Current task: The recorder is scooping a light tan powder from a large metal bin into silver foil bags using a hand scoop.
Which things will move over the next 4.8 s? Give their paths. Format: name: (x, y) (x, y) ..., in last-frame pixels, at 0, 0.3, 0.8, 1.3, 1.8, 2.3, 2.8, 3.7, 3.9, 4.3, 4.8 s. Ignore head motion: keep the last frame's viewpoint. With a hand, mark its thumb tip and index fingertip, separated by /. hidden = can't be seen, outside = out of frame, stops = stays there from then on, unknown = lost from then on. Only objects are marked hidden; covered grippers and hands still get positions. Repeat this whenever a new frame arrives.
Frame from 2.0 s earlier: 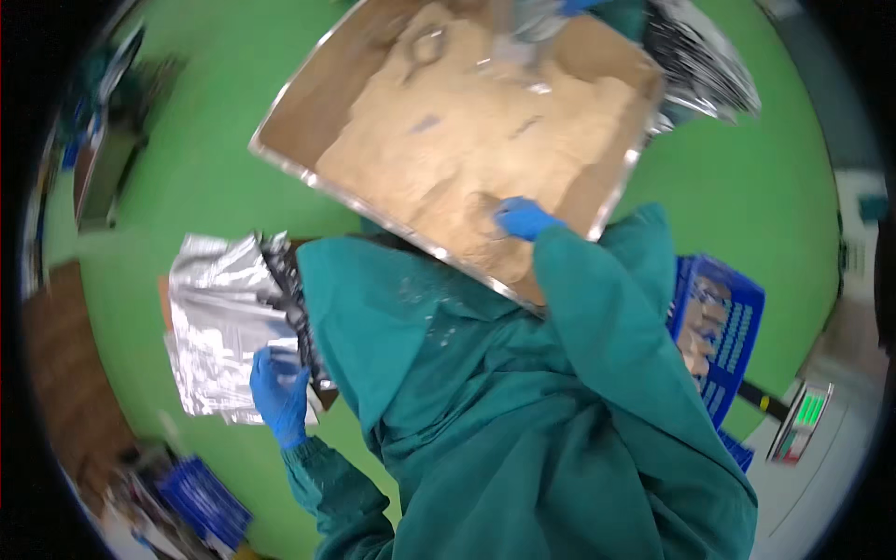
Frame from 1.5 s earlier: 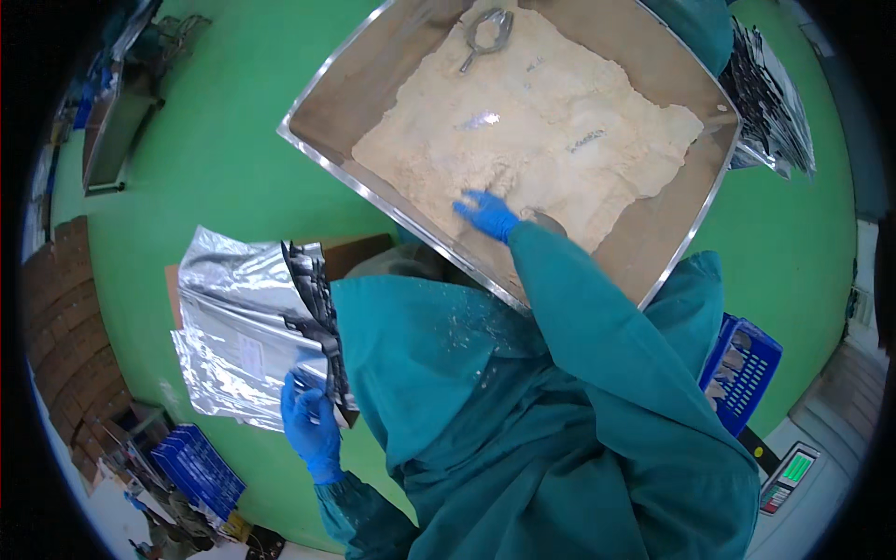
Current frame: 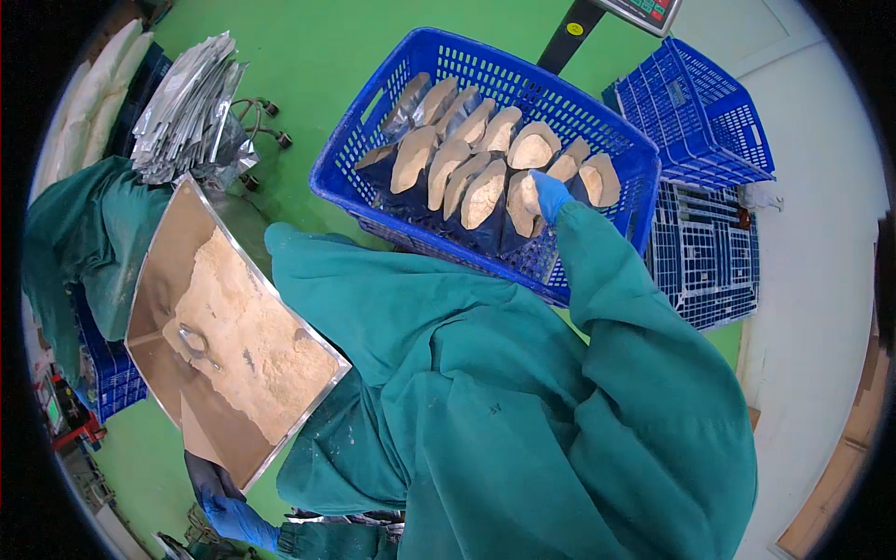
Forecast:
metal hand scoop: (302, 337) (302, 337) (302, 337) (312, 329) (320, 320) (247, 275) (332, 311) (203, 357) (269, 277) (318, 333) (229, 366)
silver foil bag: (207, 455) (212, 461) (193, 423) (199, 456) (201, 402) (203, 413) (226, 404) (229, 397) (229, 398) (231, 397) (247, 413)
left hand: (213, 496)/(205, 491) (221, 500)/(212, 495) (209, 465)/(205, 460) (218, 471)/(207, 465) (216, 439)/(197, 431) (211, 440)/(208, 436) (231, 424)/(222, 419) (238, 403)/(236, 400) (234, 414)/(228, 412) (235, 416)/(224, 411) (237, 392)/(230, 388)
right hand: (526, 176)/(524, 180) (516, 193)/(519, 193) (376, 142)/(382, 150) (262, 377)/(254, 364) (320, 319)/(322, 304) (255, 253)/(236, 262) (336, 312)/(330, 316) (204, 324)/(188, 334) (272, 247)/(257, 255) (325, 336)/(315, 329) (227, 333)/(218, 338)

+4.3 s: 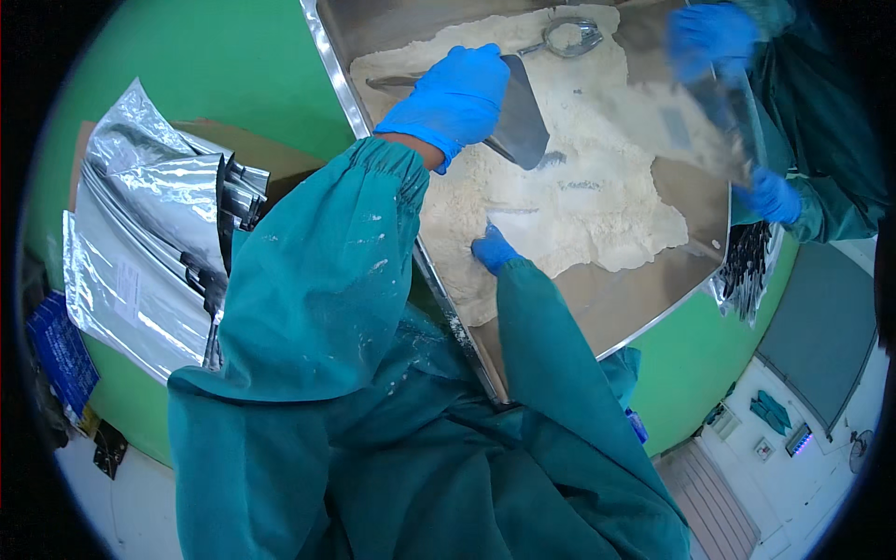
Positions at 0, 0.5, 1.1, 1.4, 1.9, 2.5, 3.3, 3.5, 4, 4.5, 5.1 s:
metal hand scoop: (477, 231) (575, 204) (545, 199) (486, 232) (594, 189) (513, 229) (485, 233) stops
silver foil bag: (511, 115) (452, 116) (516, 106) (512, 110) (500, 156) (539, 150) (587, 313) (602, 373) outside outside (491, 480)
left hand: (473, 94)/(493, 74) (510, 134)/(520, 116) (487, 101)/(498, 76) (478, 99)/(494, 74) (508, 136)/(522, 116) (522, 120)/(532, 99) (495, 265)/(517, 258) (520, 342)/(539, 338) outside (502, 551)/(502, 542) (490, 468)/(490, 454)
right hand: (473, 244)/(478, 216) (608, 238)/(604, 191) (569, 228)/(578, 198) (492, 252)/(500, 233) (638, 225)/(647, 179) (530, 251)/(539, 253) (615, 256)/(618, 253) (624, 287)/(627, 283) (640, 531)/(664, 519) (541, 552)/(539, 551) (496, 467)/(497, 466)

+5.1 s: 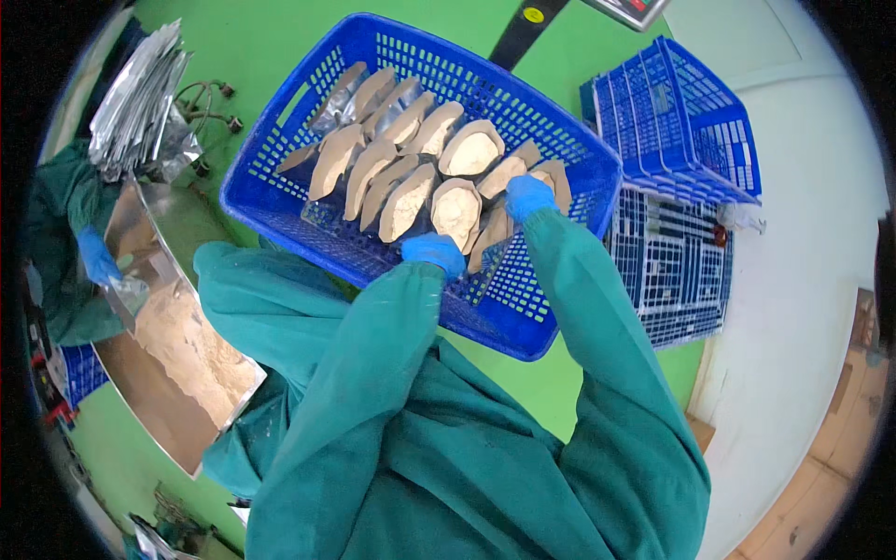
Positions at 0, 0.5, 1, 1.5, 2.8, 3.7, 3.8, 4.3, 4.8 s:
metal hand scoop: (237, 347) (237, 347) (237, 347) (237, 347) (237, 347) (237, 347) (237, 347) (237, 347) (259, 317)
silver foil bag: hidden hidden hidden (284, 530) hidden (146, 463) (140, 427) (144, 460) (147, 447)
left hand: (454, 258)/(443, 254) (166, 313)/(165, 314) (231, 521)/(231, 524) (303, 510)/(290, 515) outside (155, 463)/(154, 459) (159, 464)/(158, 460) (180, 477)/(170, 471) (162, 435)/(153, 432)
right hand: (511, 202)/(516, 196) (428, 150)/(441, 145) (179, 377)/(178, 355) (220, 362)/(224, 348) (266, 195)/(266, 198) (496, 176)/(485, 182) (453, 151)/(437, 158) (157, 350)/(166, 361) (262, 317)/(267, 301)

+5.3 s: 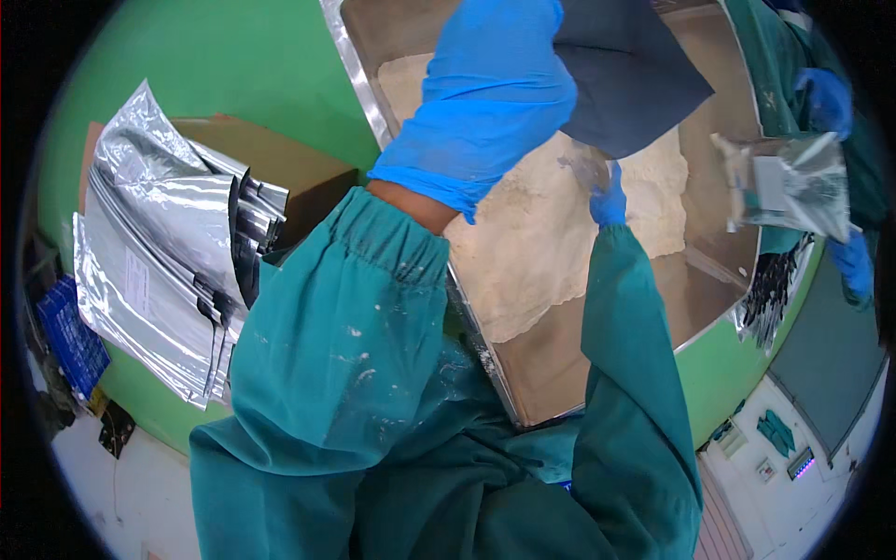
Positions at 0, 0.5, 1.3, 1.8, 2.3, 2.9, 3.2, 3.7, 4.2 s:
metal hand scoop: (589, 168) (500, 234) (599, 165) (600, 228) (487, 240) (609, 242) (612, 173) (565, 203) (535, 251)
silver foil bag: (623, 77) (605, 127) (488, 134) (565, 136) (563, 149) (498, 143) (570, 185) (570, 113) (575, 133)
left hand: (533, 41)/(553, 1) (546, 93)/(574, 60) (563, 180)/(566, 162) (531, 131)/(537, 113) (530, 132)/(544, 111) (548, 165)/(564, 142) (566, 164)/(573, 142) (534, 102)/(541, 70) (538, 114)/(553, 81)
right hand: (594, 190)/(608, 162) (493, 242)/(492, 213) (611, 217)/(630, 170) (616, 254)/(625, 220) (485, 251)/(484, 219) (650, 285)/(637, 235) (644, 222)/(650, 163) (576, 236)/(590, 200) (560, 291)/(552, 246)

